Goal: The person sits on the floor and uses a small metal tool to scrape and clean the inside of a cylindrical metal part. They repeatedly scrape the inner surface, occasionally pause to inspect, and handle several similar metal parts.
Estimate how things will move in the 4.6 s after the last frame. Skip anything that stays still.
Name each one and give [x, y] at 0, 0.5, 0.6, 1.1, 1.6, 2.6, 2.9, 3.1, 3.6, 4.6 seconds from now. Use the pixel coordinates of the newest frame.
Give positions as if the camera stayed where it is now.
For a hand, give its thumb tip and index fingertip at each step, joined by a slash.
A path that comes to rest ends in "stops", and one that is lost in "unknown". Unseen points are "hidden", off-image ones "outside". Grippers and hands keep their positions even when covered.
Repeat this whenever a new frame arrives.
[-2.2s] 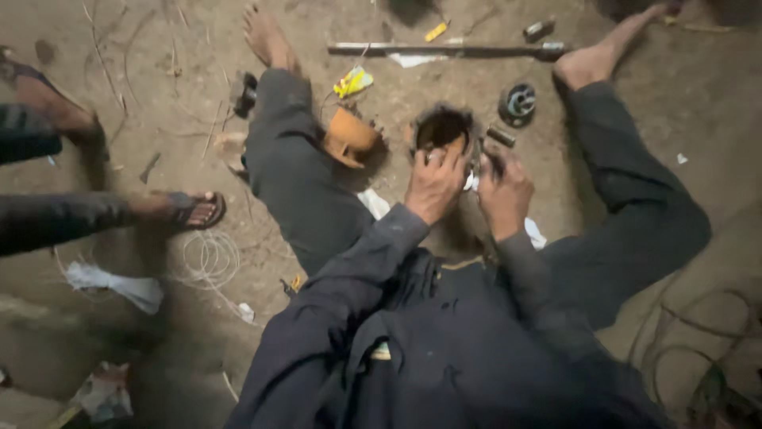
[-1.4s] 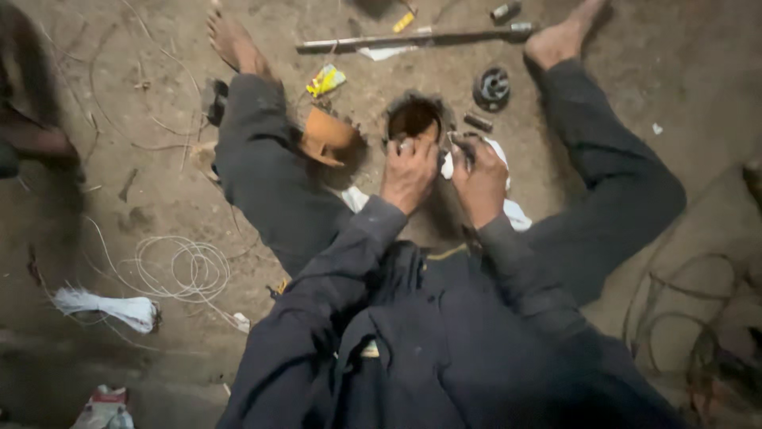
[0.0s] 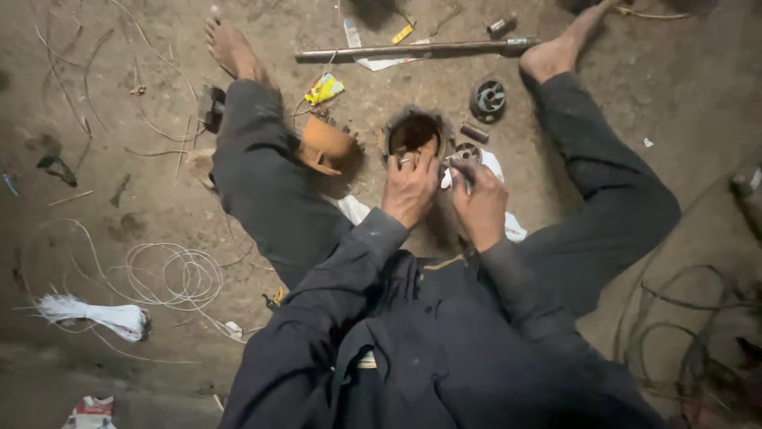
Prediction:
rusty cylindrical metal housing: [416, 136] [413, 134] [410, 135] [410, 138] [418, 133] [423, 130] [422, 128] [422, 128] [426, 127] [430, 130]
small flat metal scraping tool: [461, 174] [458, 165] [454, 156] [463, 172] [464, 172] [466, 169] [463, 160] [465, 167] [468, 164] [475, 170]
left hand: [430, 174]/[431, 158] [426, 171]/[427, 154] [425, 174]/[427, 157] [424, 176]/[425, 165] [432, 169]/[433, 159] [436, 170]/[437, 155] [436, 169]/[438, 154] [433, 172]/[436, 153] [438, 168]/[439, 153] [447, 168]/[447, 155]
right hand: [455, 171]/[456, 160] [450, 165]/[451, 155] [450, 160]/[452, 149] [458, 176]/[462, 162] [454, 177]/[461, 157] [458, 169]/[461, 153] [460, 165]/[463, 149] [458, 167]/[461, 150] [463, 165]/[467, 150] [469, 170]/[472, 153]

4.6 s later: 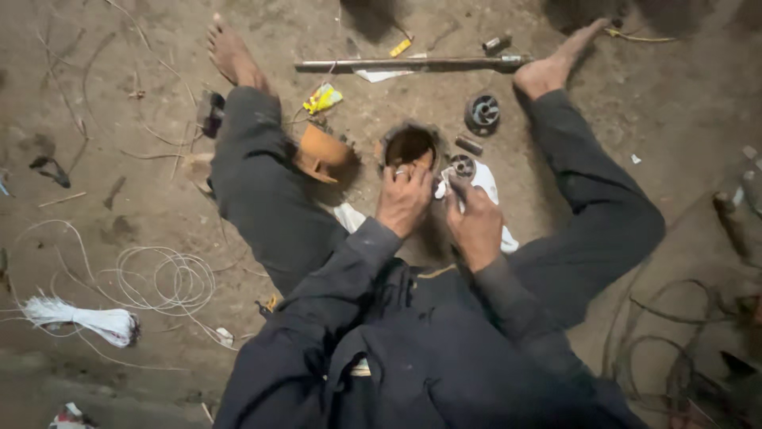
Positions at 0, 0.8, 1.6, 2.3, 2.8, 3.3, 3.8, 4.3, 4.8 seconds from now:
rusty cylindrical metal housing: [410, 149] [418, 152] [434, 154] [440, 154] [443, 158] [444, 155] [452, 153] [447, 151] [448, 144]
small flat metal scraping tool: [455, 189] [461, 190] [476, 191] [483, 182] [481, 190] [486, 190] [491, 187] [488, 179] [493, 188]
left hand: [427, 187]/[427, 174] [429, 188]/[431, 169] [449, 186]/[448, 176] [458, 185]/[456, 174] [453, 195]/[457, 176] [449, 193]/[456, 172] [468, 179]/[467, 168] [467, 184]/[465, 171] [460, 178]/[465, 150]
right hand: [449, 189]/[452, 172] [454, 185]/[459, 172] [465, 190]/[473, 179] [479, 188]/[483, 177] [479, 194]/[483, 183] [479, 196]/[483, 183] [485, 189]/[489, 177] [481, 183]/[484, 169] [491, 188]/[496, 176]

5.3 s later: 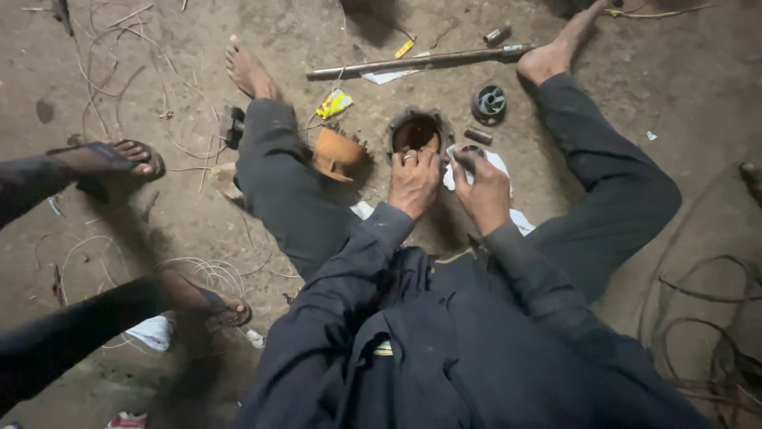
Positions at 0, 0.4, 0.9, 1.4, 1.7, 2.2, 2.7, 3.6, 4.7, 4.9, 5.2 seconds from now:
rusty cylindrical metal housing: [417, 135] [419, 135] [411, 128] [409, 128] [415, 120] [416, 120] [410, 122] [403, 122] stops
small flat metal scraping tool: [462, 164] [463, 163] [454, 162] [452, 163] [458, 155] [461, 147] hidden [551, 178] [581, 285] [574, 262] [536, 236]
left hand: [431, 176]/[432, 163] [438, 171]/[440, 144] [429, 170]/[429, 141] [437, 168]/[435, 145] [436, 167]/[432, 151] [429, 171]/[427, 153] [443, 165]/[430, 132] [304, 224]/[292, 228] [371, 344]/[360, 337] [347, 332]/[338, 329] [348, 295]/[337, 292]
right hand: [456, 165]/[460, 154] [460, 167]/[465, 155] [450, 169]/[451, 155] [451, 171]/[451, 155] [451, 161]/[453, 148] [451, 152]/[452, 139] unknown

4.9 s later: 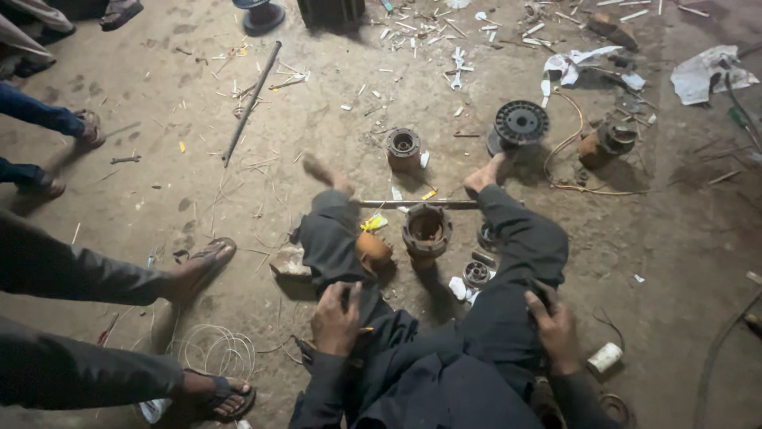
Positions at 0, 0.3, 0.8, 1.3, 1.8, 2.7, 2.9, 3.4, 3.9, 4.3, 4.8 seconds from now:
small flat metal scraping tool: [541, 294] [507, 269] [491, 257] [472, 236] [477, 233] [469, 217] [409, 160] [348, 98] [462, 228] [437, 224] [432, 222]
left hand: [357, 285]/[351, 291] [364, 272]/[356, 276] [368, 213]/[352, 196] [187, 78]/[153, 48] unknown
right hand: [530, 296]/[528, 286] [498, 273]/[498, 260] [483, 260]/[484, 247] [474, 238]/[471, 224] [479, 236]/[477, 222] [471, 219]/[472, 211] [417, 154]/[409, 154] [351, 100]/[335, 86] [462, 236]/[467, 226] [432, 230]/[434, 217] [430, 230]/[430, 215]

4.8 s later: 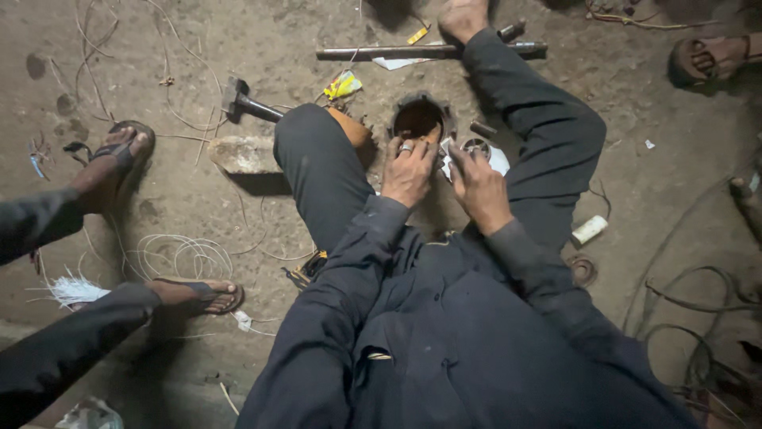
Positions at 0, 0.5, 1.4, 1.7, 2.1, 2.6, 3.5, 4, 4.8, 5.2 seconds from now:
left hand: [425, 174]/[434, 142] [430, 167]/[438, 143] [426, 168]/[436, 143] [425, 170]/[434, 143] [423, 169]/[432, 145] [418, 173]/[429, 146] [420, 167]/[428, 145] [420, 170]/[429, 145] [433, 153]/[432, 124] [432, 151]/[434, 122]

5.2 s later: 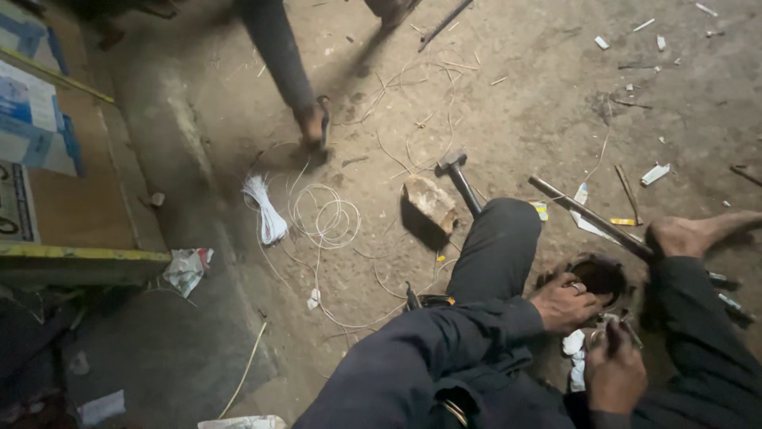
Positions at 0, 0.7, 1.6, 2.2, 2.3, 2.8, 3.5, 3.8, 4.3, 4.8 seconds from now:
rusty cylindrical metal housing: [596, 281] [593, 279] [592, 282] [591, 282] [590, 284] [590, 285] [589, 290] [579, 293] [563, 287] [564, 287]
small flat metal scraping tool: [608, 332] [607, 334] [607, 339] [608, 334] [605, 334] [607, 334] [606, 379] [630, 400] [605, 391] [598, 357]
left hand: [593, 317]/[614, 297] [581, 318]/[599, 304] [584, 321]/[604, 304] [584, 320]/[602, 306] [584, 320]/[604, 304] [583, 327]/[603, 307] [574, 316]/[601, 298] [592, 335]/[593, 308] [559, 325]/[568, 307] [566, 332]/[575, 305]
right hand: [598, 334]/[611, 325] [598, 332]/[610, 322] [597, 321]/[615, 306] [589, 313]/[605, 298] [589, 316]/[605, 299] [592, 315]/[610, 300] [598, 372]/[599, 361] outside/[629, 390] [594, 393]/[604, 378] [589, 362]/[607, 347]

